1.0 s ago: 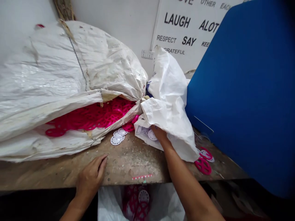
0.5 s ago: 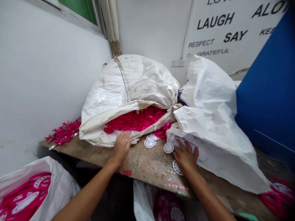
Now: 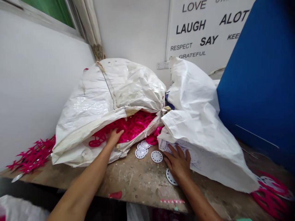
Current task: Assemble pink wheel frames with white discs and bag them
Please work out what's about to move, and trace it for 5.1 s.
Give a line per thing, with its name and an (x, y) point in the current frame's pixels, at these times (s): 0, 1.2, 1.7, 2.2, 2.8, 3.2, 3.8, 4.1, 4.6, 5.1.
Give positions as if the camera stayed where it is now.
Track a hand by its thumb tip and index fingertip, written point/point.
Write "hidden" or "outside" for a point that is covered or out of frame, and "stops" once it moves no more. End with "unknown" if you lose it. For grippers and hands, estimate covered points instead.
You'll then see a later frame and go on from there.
pink wheel frame: hidden hidden hidden (166, 184) (170, 197) (171, 196) hidden hidden hidden hidden
white perforated disc: (172, 176) hidden hidden (191, 182) (172, 208) (172, 204) hidden hidden hidden hidden
pink wheel frame: hidden hidden hidden (117, 147) (117, 147) (117, 147) (117, 147) (118, 147) (140, 162) (166, 189)
white perforated disc: hidden hidden hidden hidden (181, 169) (181, 169) (172, 165) (172, 164) (170, 173) (175, 204)

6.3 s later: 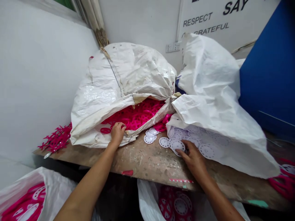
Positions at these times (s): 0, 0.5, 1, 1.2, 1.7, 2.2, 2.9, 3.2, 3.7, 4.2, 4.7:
pink wheel frame: (121, 127) (163, 158) (180, 172) (182, 173) (179, 175) (178, 175) hidden hidden hidden hidden hidden
white perforated disc: (177, 147) (177, 157) (186, 175) (187, 184) (183, 183) (181, 182) hidden hidden hidden hidden hidden
pink wheel frame: hidden hidden hidden hidden hidden hidden (131, 126) (129, 131) (149, 156) (174, 171) (177, 176)
white perforated disc: hidden hidden (184, 152) (184, 152) (184, 152) (184, 152) (178, 151) (173, 149) (175, 150) (177, 179) (178, 182)
left hand: (125, 125)/(126, 126) (159, 167)/(165, 167) (179, 171)/(176, 162) (178, 174)/(179, 168) (178, 177)/(174, 167) (178, 185)/(171, 167) (134, 127)/(136, 126) (134, 133)/(134, 133) (144, 157)/(144, 155) (173, 174)/(173, 166) (180, 188)/(176, 175)
right hand: (178, 147)/(180, 141) (182, 155)/(183, 159) (189, 172)/(186, 167) (188, 174)/(182, 171) (187, 179)/(181, 173) (182, 187)/(179, 174) (174, 146)/(173, 142) (168, 149)/(169, 141) (172, 147)/(169, 145) (184, 174)/(178, 169) (184, 187)/(181, 176)

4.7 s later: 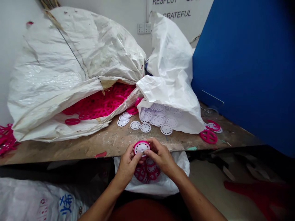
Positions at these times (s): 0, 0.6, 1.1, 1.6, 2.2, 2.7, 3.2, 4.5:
pink wheel frame: hidden (88, 117) (113, 128) (123, 137) (137, 145) (141, 145) (144, 145) hidden
white perforated disc: (146, 128) (144, 127) (147, 132) (144, 139) (145, 141) (143, 151) (144, 149) hidden
white perforated disc: (166, 129) (166, 129) (166, 129) (166, 129) (166, 129) (166, 129) (166, 129) (145, 141)
left hand: (142, 152)/(141, 144) (95, 117)/(97, 115) (111, 134)/(114, 133) (124, 141)/(124, 129) (137, 140)/(136, 138) (139, 146)/(141, 141) (144, 151)/(143, 144) (139, 140)/(139, 138)
right hand: (145, 151)/(144, 144) (142, 129)/(141, 126) (147, 133)/(146, 127) (146, 138)/(145, 135) (149, 140)/(148, 135) (145, 145)/(141, 143) (147, 152)/(146, 145) (152, 139)/(151, 135)

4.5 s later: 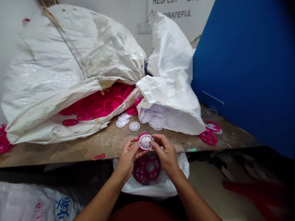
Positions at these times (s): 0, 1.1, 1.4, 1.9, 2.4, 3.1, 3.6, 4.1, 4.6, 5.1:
pink wheel frame: (143, 141) (147, 148) (145, 147) (148, 149) (145, 159) (144, 151) (145, 151) stops
white perforated disc: (146, 142) (148, 152) (148, 150) (149, 154) (146, 158) (146, 156) (146, 157) (146, 158) (148, 154) (147, 155)
left hand: (140, 142)/(140, 140) (143, 148)/(146, 144) (141, 148)/(141, 144) (144, 152)/(147, 146) (141, 150)/(145, 145) (139, 146)/(145, 143) (141, 147)/(146, 144) (142, 148)/(148, 145) (148, 159)/(145, 149) (144, 155)/(146, 149)
right hand: (153, 141)/(152, 136) (153, 147)/(149, 144) (156, 146)/(153, 145) (154, 151)/(152, 146) (150, 153)/(146, 149) (151, 150)/(149, 150) (152, 150)/(150, 151) (151, 150)/(149, 146) (152, 156)/(150, 146) (151, 156)/(148, 147)

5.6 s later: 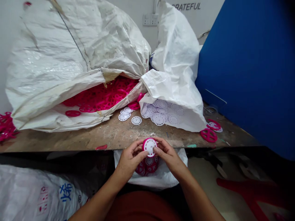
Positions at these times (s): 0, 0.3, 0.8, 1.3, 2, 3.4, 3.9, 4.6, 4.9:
pink wheel frame: (147, 146) (150, 150) (151, 155) (149, 161) hidden hidden hidden hidden hidden
white perforated disc: (150, 147) (151, 156) (153, 156) (151, 167) hidden hidden hidden hidden hidden
bunch of pink wheel frames: hidden hidden hidden hidden hidden hidden hidden (122, 95) (127, 105)
left hand: (149, 152)/(148, 142) (146, 153)/(148, 147) (149, 159)/(150, 152) (148, 160)/(151, 158) (131, 166)/(133, 166) (151, 165)/(155, 162) (98, 95)/(96, 95) (130, 101)/(128, 97) (130, 113)/(132, 111)
right hand: (154, 147)/(152, 140) (151, 148)/(148, 146) (155, 148)/(153, 150) (152, 156)/(149, 158) (153, 181)/(155, 185) (158, 120)/(159, 114) (160, 120)/(161, 115) stops

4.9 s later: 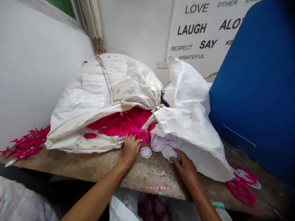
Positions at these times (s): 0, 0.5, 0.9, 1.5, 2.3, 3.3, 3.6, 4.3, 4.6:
pink wheel frame: hidden (128, 155) (123, 161) (151, 175) (156, 182) hidden hidden hidden hidden
white perforated disc: (173, 157) (171, 163) (176, 180) (158, 179) (157, 190) hidden hidden hidden hidden
pink wheel frame: hidden hidden (131, 155) (131, 155) (131, 155) (131, 155) (130, 154) (156, 176) (158, 177)
white perforated disc: hidden hidden (167, 154) (167, 154) (167, 154) (167, 154) (168, 153) (158, 185) (160, 183)
bunch of pink wheel frames: (138, 135) (144, 147) stops
left hand: (140, 143)/(142, 141) (133, 164)/(138, 161) (123, 163)/(126, 161) (149, 189)/(153, 190) (154, 185)/(158, 178) (141, 179)/(144, 174) (129, 159)/(130, 159) (153, 179)/(156, 174) (160, 189)/(157, 175)
right hand: (173, 156)/(173, 150) (174, 164)/(172, 159) (179, 180)/(179, 174) (165, 175)/(165, 182) (164, 184)/(159, 179) (172, 159)/(170, 155) (170, 155)/(171, 150) (163, 179)/(157, 173) (166, 183)/(162, 174)

